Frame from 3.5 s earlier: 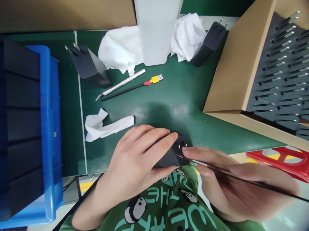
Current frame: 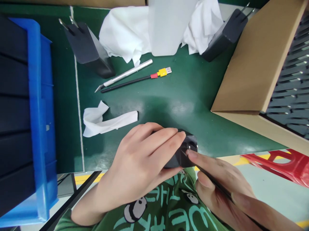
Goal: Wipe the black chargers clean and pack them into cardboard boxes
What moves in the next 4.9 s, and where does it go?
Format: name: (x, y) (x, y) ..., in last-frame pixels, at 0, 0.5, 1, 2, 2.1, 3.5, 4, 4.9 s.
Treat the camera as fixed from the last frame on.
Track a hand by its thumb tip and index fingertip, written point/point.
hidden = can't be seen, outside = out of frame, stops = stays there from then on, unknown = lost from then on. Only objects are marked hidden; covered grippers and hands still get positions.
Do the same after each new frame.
black tweezers: (225, 192) (238, 157) (246, 134) (209, 108) stops
pair of black chargers: (181, 151) (181, 151) (176, 147) (179, 152) (181, 153) outside outside outside
black charger: hidden hidden (149, 145) (151, 152) (152, 150) hidden hidden hidden
left hand: (180, 159)/(182, 137) (179, 159)/(184, 137) (167, 160)/(176, 153) (144, 159)/(143, 124) (143, 157)/(146, 123) unknown

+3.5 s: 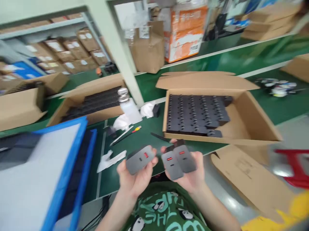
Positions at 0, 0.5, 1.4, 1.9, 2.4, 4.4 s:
pair of black chargers: (179, 161) (241, 125) (232, 127) (227, 128) (223, 128) (254, 142)
black charger: (140, 160) (170, 136) (231, 124) (263, 104) (229, 116) hidden
left hand: (123, 162)/(146, 150) (162, 132)/(168, 128) (214, 114)/(224, 121) (227, 131)/(219, 129) (214, 132)/(213, 129) (268, 154)/(272, 133)
right hand: (191, 151)/(172, 142) (250, 133)/(234, 118) (240, 135)/(240, 107) (265, 111)/(254, 101) (234, 132)/(226, 116) (217, 148)/(216, 122)

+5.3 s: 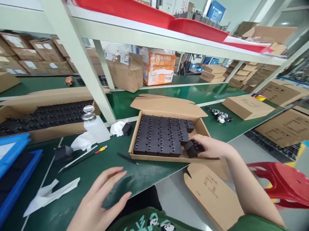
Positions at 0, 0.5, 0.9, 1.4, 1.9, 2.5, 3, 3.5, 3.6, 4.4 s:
black tweezers: (127, 158) (127, 158) (127, 158) (127, 158) (127, 158) (127, 158) (127, 158) (127, 158) (127, 158) (134, 164)
row of black chargers: hidden outside outside outside outside (91, 195) (95, 191) (77, 197) (72, 201) (78, 196)
left hand: (123, 194)/(126, 177) outside unknown

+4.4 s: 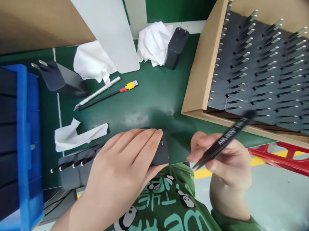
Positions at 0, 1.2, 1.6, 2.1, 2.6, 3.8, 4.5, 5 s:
black tweezers: (225, 140) (221, 154) (218, 157) (219, 159) (219, 157) (228, 153) (221, 162) (221, 160)
left hand: (164, 157)/(160, 136) (166, 158)/(161, 136) (166, 157)/(161, 135) (166, 158)/(161, 135) (165, 161)/(161, 135) (156, 171)/(167, 166) (155, 172)/(165, 168) (155, 171)/(165, 170)
right hand: (205, 166)/(205, 139) (183, 159)/(195, 154) (183, 161)/(194, 153) (184, 161)/(194, 154) (188, 159)/(197, 154) (202, 156)/(213, 152) (183, 162)/(194, 157) (183, 161)/(195, 156)

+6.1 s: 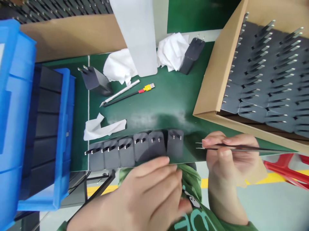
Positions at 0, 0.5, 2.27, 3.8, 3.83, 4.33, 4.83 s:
black tweezers: (244, 149) (222, 176) (258, 175) hidden hidden hidden hidden
row of black chargers: (135, 150) (132, 148) (132, 150) (129, 152) (129, 152) (135, 152) (135, 152)
white wiping cloth: (102, 128) (102, 128) (102, 128) (169, 148) (170, 147) (91, 196) hidden
white bottle with metal pump lid: (137, 35) (137, 35) (137, 35) (137, 35) (137, 35) (137, 35) (129, 38)
left hand: (184, 200)/(180, 184) (164, 175)/(172, 168) (171, 160)/(170, 159) (116, 162)/(101, 135) (116, 162)/(101, 136) (100, 170)/(67, 141) (143, 19)/(135, 10)
right hand: (222, 147)/(231, 146) (184, 158)/(182, 154) (219, 149)/(220, 148) (177, 177)/(158, 167) (171, 175)/(151, 162) (96, 185)/(73, 176) unknown

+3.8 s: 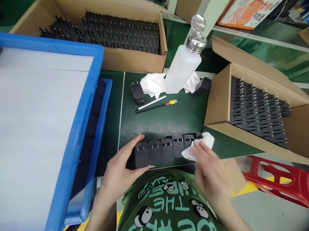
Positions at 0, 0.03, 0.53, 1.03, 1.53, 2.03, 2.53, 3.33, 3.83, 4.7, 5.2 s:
white wiping cloth: (198, 146) (197, 146) (176, 172) (202, 30) (237, 36) (222, 38) outside (286, 112) (143, 124) (175, 134) (212, 126)
white bottle with metal pump lid: (183, 65) (183, 65) (183, 65) (178, 73) (208, 30) (193, 45) (187, 61) (184, 63) stops
left hand: (150, 162)/(140, 136) (150, 162)/(141, 137) (144, 166)/(130, 137) (194, 68)/(185, 61) (212, 63)/(220, 26) (192, 68)/(202, 36) (202, 65)/(186, 47) (159, 190)/(155, 179) (201, 171)/(211, 160) (196, 164)/(206, 152) (199, 168)/(208, 153)
right hand: (207, 167)/(206, 153) (201, 167)/(196, 152) (198, 151)/(180, 149) (195, 38)/(190, 31) (250, 23)/(235, 26) (228, 33)/(219, 37) (220, 7)/(218, 1) (308, 119)/outside (157, 121)/(139, 124) (188, 137)/(172, 136) (223, 116)/(211, 113)

